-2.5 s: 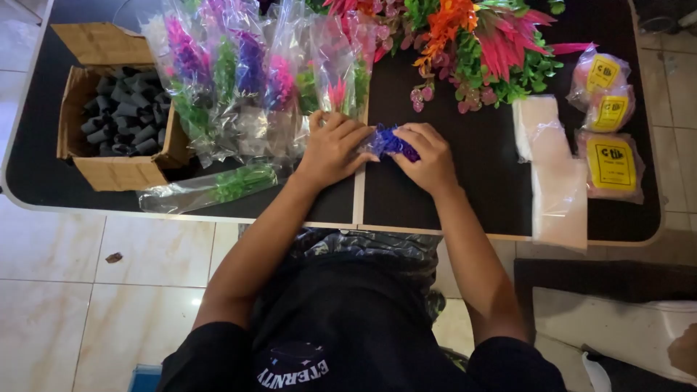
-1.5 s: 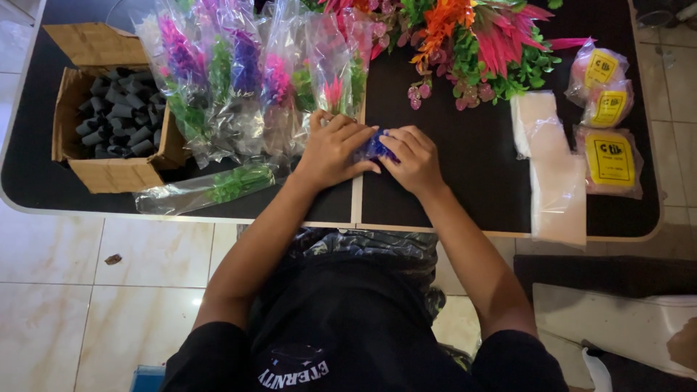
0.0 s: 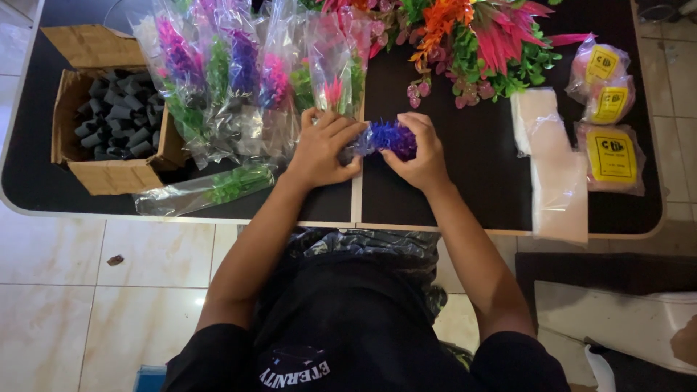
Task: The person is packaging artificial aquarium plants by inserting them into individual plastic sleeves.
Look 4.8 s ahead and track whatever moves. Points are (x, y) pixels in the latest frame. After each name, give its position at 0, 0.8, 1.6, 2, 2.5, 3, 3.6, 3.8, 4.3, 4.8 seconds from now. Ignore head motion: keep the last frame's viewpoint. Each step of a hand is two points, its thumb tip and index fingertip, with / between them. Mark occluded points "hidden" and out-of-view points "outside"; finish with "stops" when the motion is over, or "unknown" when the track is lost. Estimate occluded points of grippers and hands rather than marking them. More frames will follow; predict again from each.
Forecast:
blue and purple artificial plant: (386, 138) (382, 139) (381, 143) (380, 142) (379, 141) (377, 145) (379, 146) (378, 147) (378, 149) (375, 153)
left hand: (365, 160)/(365, 128) (365, 156)/(366, 124) (373, 158)/(370, 130) (374, 159)/(367, 130) (366, 157)/(367, 128) (375, 157)/(371, 131) (366, 161)/(369, 134) (366, 160)/(369, 134) (370, 162)/(362, 133) (362, 135)/(354, 141)
right hand: (383, 146)/(401, 117) (371, 155)/(388, 119) (367, 166)/(385, 120) (379, 153)/(385, 123) (382, 148)/(388, 134) (385, 148)/(385, 140) (388, 145)/(386, 146) (388, 145)/(386, 146) (392, 150)/(386, 154) (378, 146)/(368, 138)

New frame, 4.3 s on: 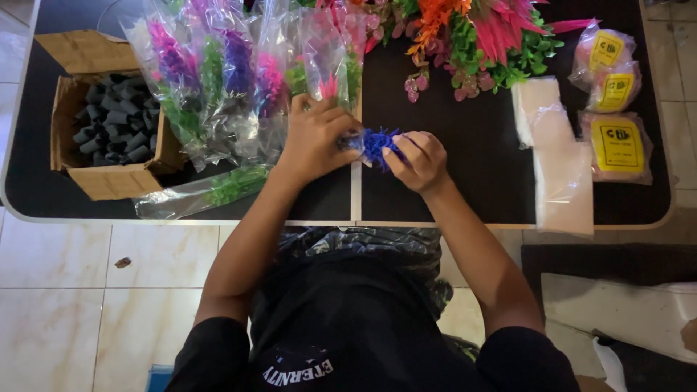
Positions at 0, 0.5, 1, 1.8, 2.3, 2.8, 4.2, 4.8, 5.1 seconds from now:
left hand: (368, 159)/(359, 129) (358, 132)/(351, 139) (355, 149)/(355, 128) (352, 138)/(350, 138) (353, 145)/(356, 141) (354, 148)/(356, 144) (356, 147)/(368, 123) (354, 136)/(364, 118) (354, 156)/(362, 121)
right hand: (390, 146)/(383, 151) (375, 143)/(365, 135) (376, 149)/(374, 141) (374, 149)/(375, 144) (373, 148)/(372, 143) (377, 146)/(371, 146) (377, 142)/(379, 127) (385, 142)/(396, 120) (368, 167)/(401, 115)

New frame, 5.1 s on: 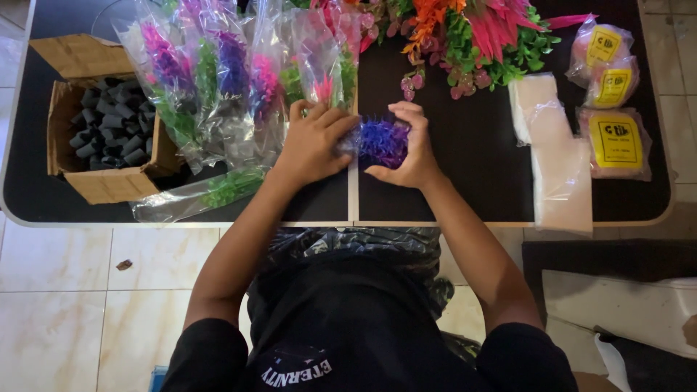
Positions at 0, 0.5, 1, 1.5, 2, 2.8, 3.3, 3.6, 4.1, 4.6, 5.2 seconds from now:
blue and purple artificial plant: (379, 140) (376, 136) (374, 136) (373, 140) (381, 127) (376, 129) (375, 123) (382, 126) (381, 127) (375, 126) (375, 124)
clear plastic sleeve: (283, 142) (283, 143) (282, 152) (286, 152) (311, 111) (323, 90) (302, 83) (309, 87) (305, 88) (292, 83) (294, 85)
left hand: (350, 155)/(357, 120) (351, 162)/(355, 122) (356, 154)/(356, 123) (366, 155)/(365, 124) (365, 140)/(360, 135) (364, 128)/(364, 126) (377, 139)/(375, 136) (353, 130)/(359, 125) (363, 131)/(361, 124) (361, 136)/(352, 131) (360, 133)/(343, 122)
right hand: (364, 167)/(396, 114) (372, 147)/(382, 116) (371, 147)/(378, 119) (367, 149)/(371, 124) (378, 139)/(396, 130) (377, 143)/(381, 145) (378, 136)/(384, 140) (379, 134)/(392, 135) (375, 134)/(391, 135) (369, 143)/(378, 134) (375, 137)/(368, 131)

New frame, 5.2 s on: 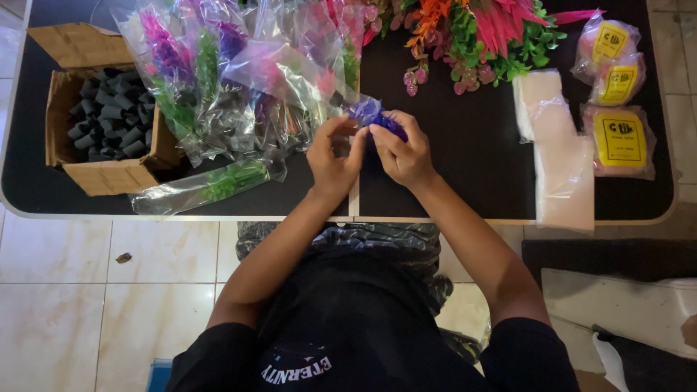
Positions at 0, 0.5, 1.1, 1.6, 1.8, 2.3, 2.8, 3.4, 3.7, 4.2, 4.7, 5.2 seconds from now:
clear plastic sleeve: (296, 79) (308, 79) (321, 86) (331, 88) (324, 69) (304, 67) (312, 69) (309, 74) (308, 68) (309, 72) (310, 75) (316, 67)
left hand: (362, 129)/(346, 118) (358, 126)/(341, 104) (353, 130)/(346, 120) (367, 132)/(359, 132) (356, 122)/(333, 114) (367, 108)/(344, 107) (381, 108)/(391, 114) (357, 107)/(372, 102) (377, 116)/(389, 109) (350, 109)/(365, 88) (362, 115)/(374, 106) (390, 133)/(366, 109)
right hand: (377, 133)/(371, 126) (374, 134)/(367, 128) (373, 135)/(369, 129) (383, 127)/(391, 124) (385, 128)/(393, 125) (376, 138)/(380, 135) (384, 136)/(385, 137) (368, 140)/(377, 131) (374, 136)/(379, 135) (376, 137)/(378, 138) (374, 139)/(378, 140) (387, 122)/(385, 136)

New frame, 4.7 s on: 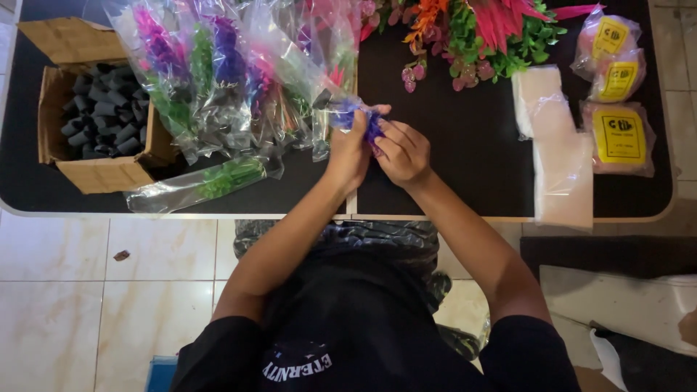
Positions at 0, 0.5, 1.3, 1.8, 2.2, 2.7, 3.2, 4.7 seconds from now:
blue and purple artificial plant: (363, 121) (366, 115) (377, 112) (379, 117) (377, 121) (373, 119) (389, 114) (390, 113)
clear plastic sleeve: (306, 71) (312, 62) (342, 59) (337, 61) (340, 63) (332, 62) (345, 60) (324, 59)
left hand: (360, 111)/(372, 102) (388, 129)/(364, 105) (366, 111)/(365, 109) (369, 108)/(369, 109) (368, 108)/(367, 111) (375, 114)/(371, 118) (373, 126)/(388, 118) (376, 115)/(377, 111)
right hand: (372, 136)/(376, 136) (385, 119)/(382, 132) (376, 131)/(379, 132) (383, 125)/(379, 112) (382, 126)/(386, 111) (371, 130)/(377, 118) (385, 119)/(398, 106) (387, 118)/(400, 115)

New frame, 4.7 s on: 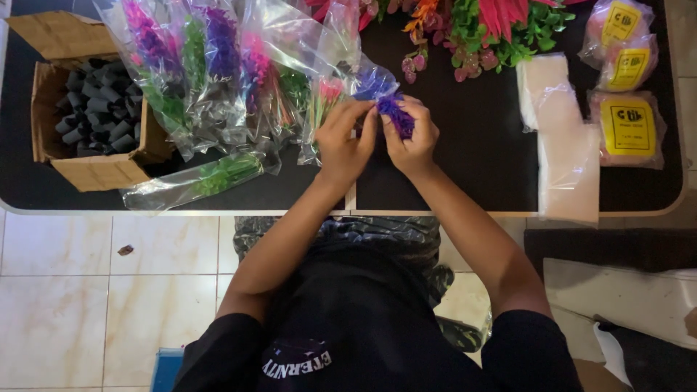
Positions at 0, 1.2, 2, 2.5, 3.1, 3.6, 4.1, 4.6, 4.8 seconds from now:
blue and purple artificial plant: (389, 106) (395, 100) (360, 99) (361, 116) (369, 117) (371, 120) (361, 128) stops
clear plastic sleeve: (319, 50) (344, 53) (342, 56) (343, 61) (366, 56) (367, 62) (348, 68) stops
left hand: (374, 108)/(375, 104) (377, 112)/(348, 81) (376, 105)/(381, 103) (370, 108)/(373, 111) (377, 116)/(387, 115) (384, 120)/(390, 115) (362, 102)/(379, 106) (361, 103)/(375, 109) (361, 100)/(374, 114)
right hand: (385, 111)/(399, 107) (398, 114)/(408, 113) (373, 126)/(371, 118) (390, 129)/(386, 108) (383, 124)/(380, 116) (384, 125)/(378, 121) (375, 138)/(375, 133) (367, 139)/(364, 129) (362, 140)/(369, 136)

